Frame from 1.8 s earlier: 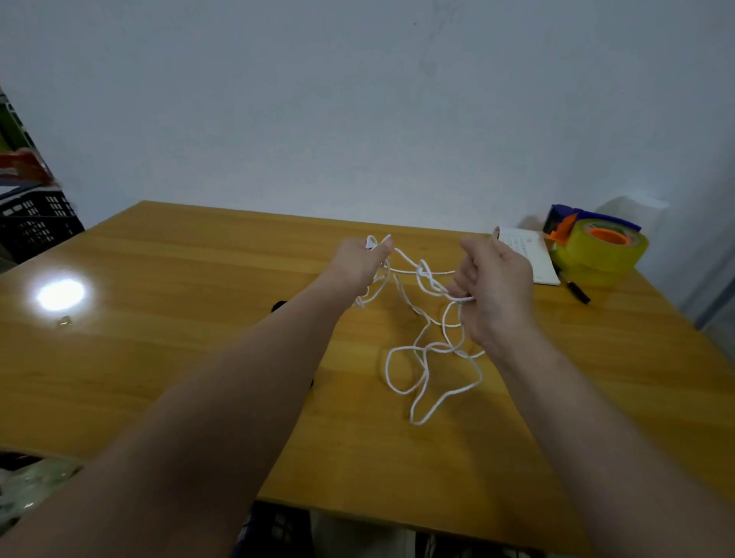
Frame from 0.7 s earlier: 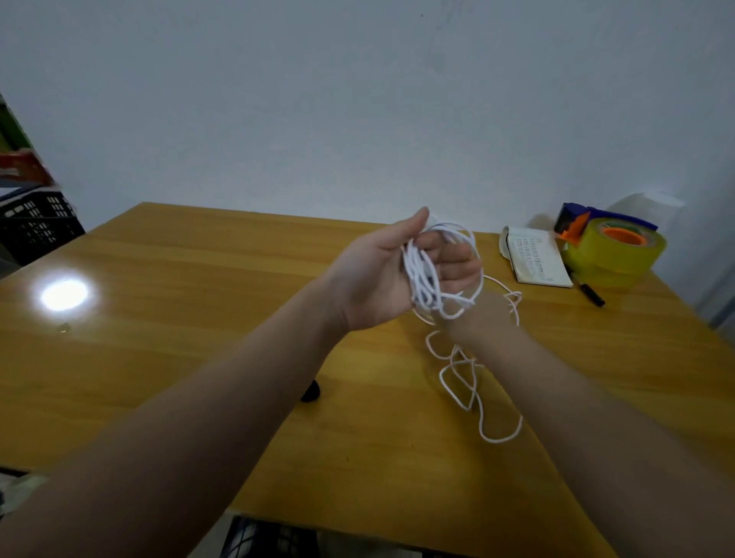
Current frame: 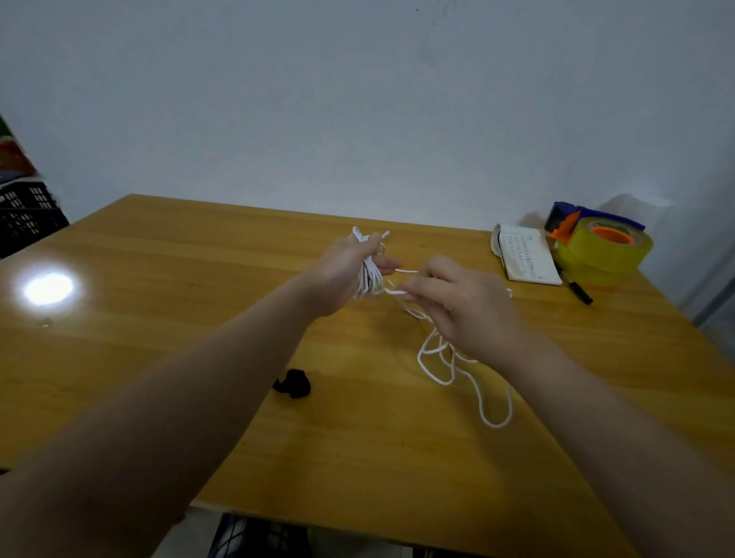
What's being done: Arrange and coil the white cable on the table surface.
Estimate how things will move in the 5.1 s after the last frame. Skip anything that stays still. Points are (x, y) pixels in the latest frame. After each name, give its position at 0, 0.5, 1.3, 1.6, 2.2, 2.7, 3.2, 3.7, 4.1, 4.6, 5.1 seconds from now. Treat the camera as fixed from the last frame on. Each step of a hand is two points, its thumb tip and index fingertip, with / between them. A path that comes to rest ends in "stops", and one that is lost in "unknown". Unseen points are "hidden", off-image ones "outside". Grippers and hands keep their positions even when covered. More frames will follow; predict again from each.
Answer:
white cable: (372, 276) (394, 279) (392, 272) (440, 300) (365, 246) (345, 279) (372, 277) (376, 289) (393, 279) (394, 246) (354, 243)
left hand: (378, 235)/(388, 254) (389, 233)/(412, 247) (362, 204)/(355, 250) (414, 222)/(392, 274) (355, 196)/(373, 201) (355, 247)/(353, 241) (408, 290)/(393, 308) (384, 263)/(360, 285) (378, 234)/(369, 261) (391, 203)/(424, 213) (360, 206)/(366, 215)
right hand: (406, 288)/(396, 284) (397, 257)/(383, 258) (437, 268)/(425, 271) (477, 281)/(472, 306) (421, 326)/(404, 313) (384, 334)/(365, 331) (387, 300)/(397, 304) (424, 271)/(435, 279) (452, 236)/(462, 275) (401, 276)/(393, 287) (387, 307)/(380, 293)

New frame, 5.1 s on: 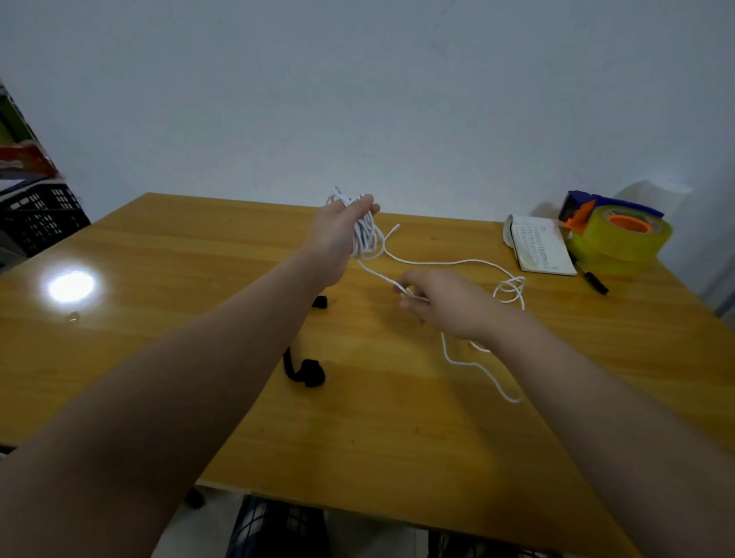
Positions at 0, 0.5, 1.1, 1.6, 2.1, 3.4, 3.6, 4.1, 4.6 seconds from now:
white cable: (365, 236) (395, 290) (383, 263) (362, 285) (384, 272) (396, 279) (401, 288) (397, 300) (377, 259)
left hand: (371, 199)/(377, 207) (419, 248)/(417, 288) (408, 260)/(374, 288) (375, 246)/(345, 273) (388, 222)/(412, 249) (427, 326)/(391, 304) (424, 309)/(394, 306) (409, 261)/(378, 289) (350, 201)/(336, 254)
right hand: (399, 298)/(392, 285) (417, 267)/(409, 277) (424, 269)/(435, 270) (452, 251)/(447, 248) (439, 275)/(438, 289) (418, 299)/(433, 300) (423, 293)/(455, 291) (432, 291)/(464, 297) (455, 285)/(465, 288)

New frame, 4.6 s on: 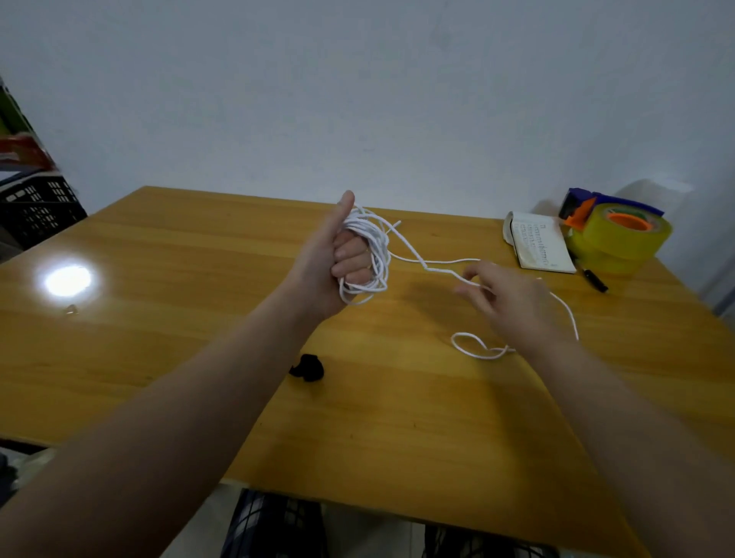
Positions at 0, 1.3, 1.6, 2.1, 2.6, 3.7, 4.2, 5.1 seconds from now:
white cable: (377, 253) (397, 264) (385, 278) (404, 274) (414, 299) (414, 285) (406, 278) (384, 254)
left hand: (351, 194)/(337, 248) (408, 320)/(401, 276) (411, 291)/(374, 294) (390, 216)/(375, 261) (405, 237)/(411, 274) (426, 257)/(427, 276) (406, 228)/(391, 250) (377, 208)/(387, 226)
right hand: (455, 281)/(465, 284) (413, 305)/(415, 281) (433, 279)/(433, 284) (441, 269)/(431, 285) (406, 256)/(403, 231) (449, 216)/(435, 275) (420, 220)/(412, 269) (412, 290)/(410, 284)

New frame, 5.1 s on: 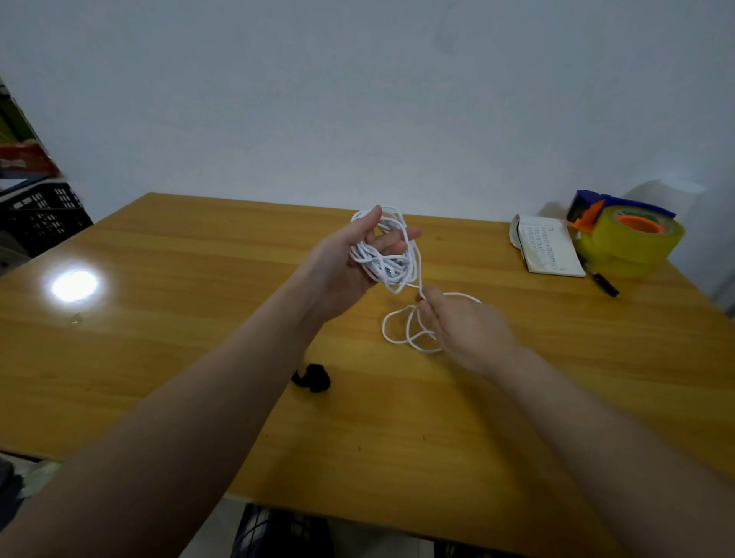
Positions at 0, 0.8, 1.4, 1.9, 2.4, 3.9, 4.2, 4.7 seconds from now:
white cable: (390, 262) (385, 249) (413, 289) (406, 297) (386, 291) (427, 281) (429, 279) (433, 281)
left hand: (383, 215)/(394, 235) (402, 261)/(403, 256) (449, 293)/(417, 310) (417, 252)/(390, 281) (392, 248)/(365, 287) (428, 233)/(405, 280) (435, 226)/(408, 276) (438, 273)/(447, 270)
right hand: (419, 298)/(417, 291) (425, 296)/(405, 293) (435, 263)/(473, 272) (457, 270)/(442, 250) (473, 293)/(478, 308) (411, 294)/(408, 276) (411, 273)/(408, 271) (452, 235)/(433, 251)

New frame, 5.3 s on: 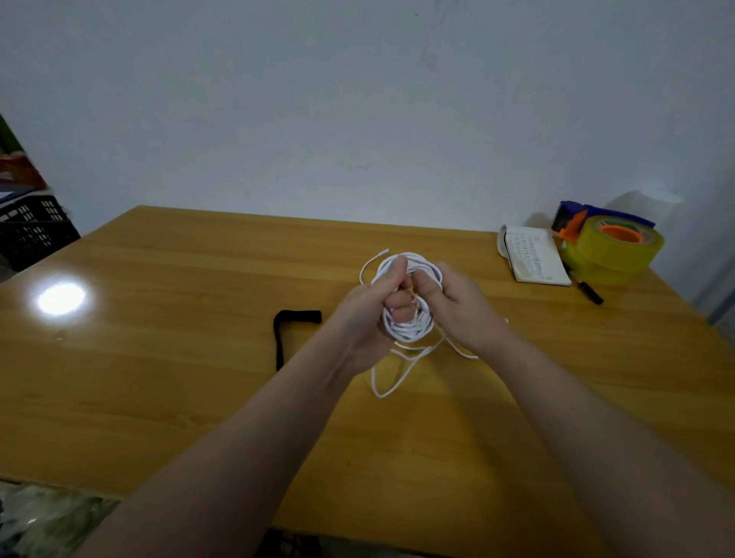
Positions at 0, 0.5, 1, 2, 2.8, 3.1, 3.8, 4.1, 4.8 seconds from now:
white cable: (416, 308) (388, 267) (394, 278) (390, 300) (405, 246) (394, 238) (400, 264) (418, 290) (373, 269)
left hand: (402, 258)/(409, 281) (373, 217)/(361, 247) (413, 250)/(416, 262) (396, 253)/(368, 289) (381, 196)/(379, 229) (387, 208)/(404, 224) (414, 245)/(417, 261) (434, 241)/(444, 294) (352, 223)/(344, 262)
right hand: (411, 269)/(407, 280) (461, 268)/(461, 296) (429, 343)/(388, 329) (455, 286)/(466, 278) (433, 319)/(445, 330) (389, 347)/(419, 349) (409, 281)/(400, 292) (433, 254)/(460, 267) (446, 253)/(435, 256)

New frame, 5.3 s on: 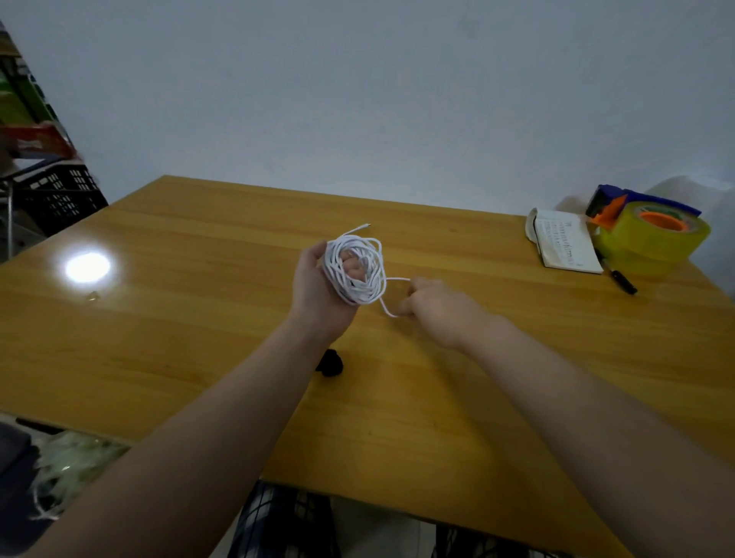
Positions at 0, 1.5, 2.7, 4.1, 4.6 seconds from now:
white cable: (362, 274) (430, 278) (416, 286) (399, 238) (415, 293)
left hand: (335, 243)/(346, 253) (416, 228)/(413, 268) (410, 238)/(439, 288) (394, 216)/(406, 222) (439, 240)/(454, 297)
right hand: (407, 311)/(388, 309) (499, 264)/(526, 292) (421, 291)/(428, 290) (446, 311)/(420, 291) (417, 290)/(438, 280)

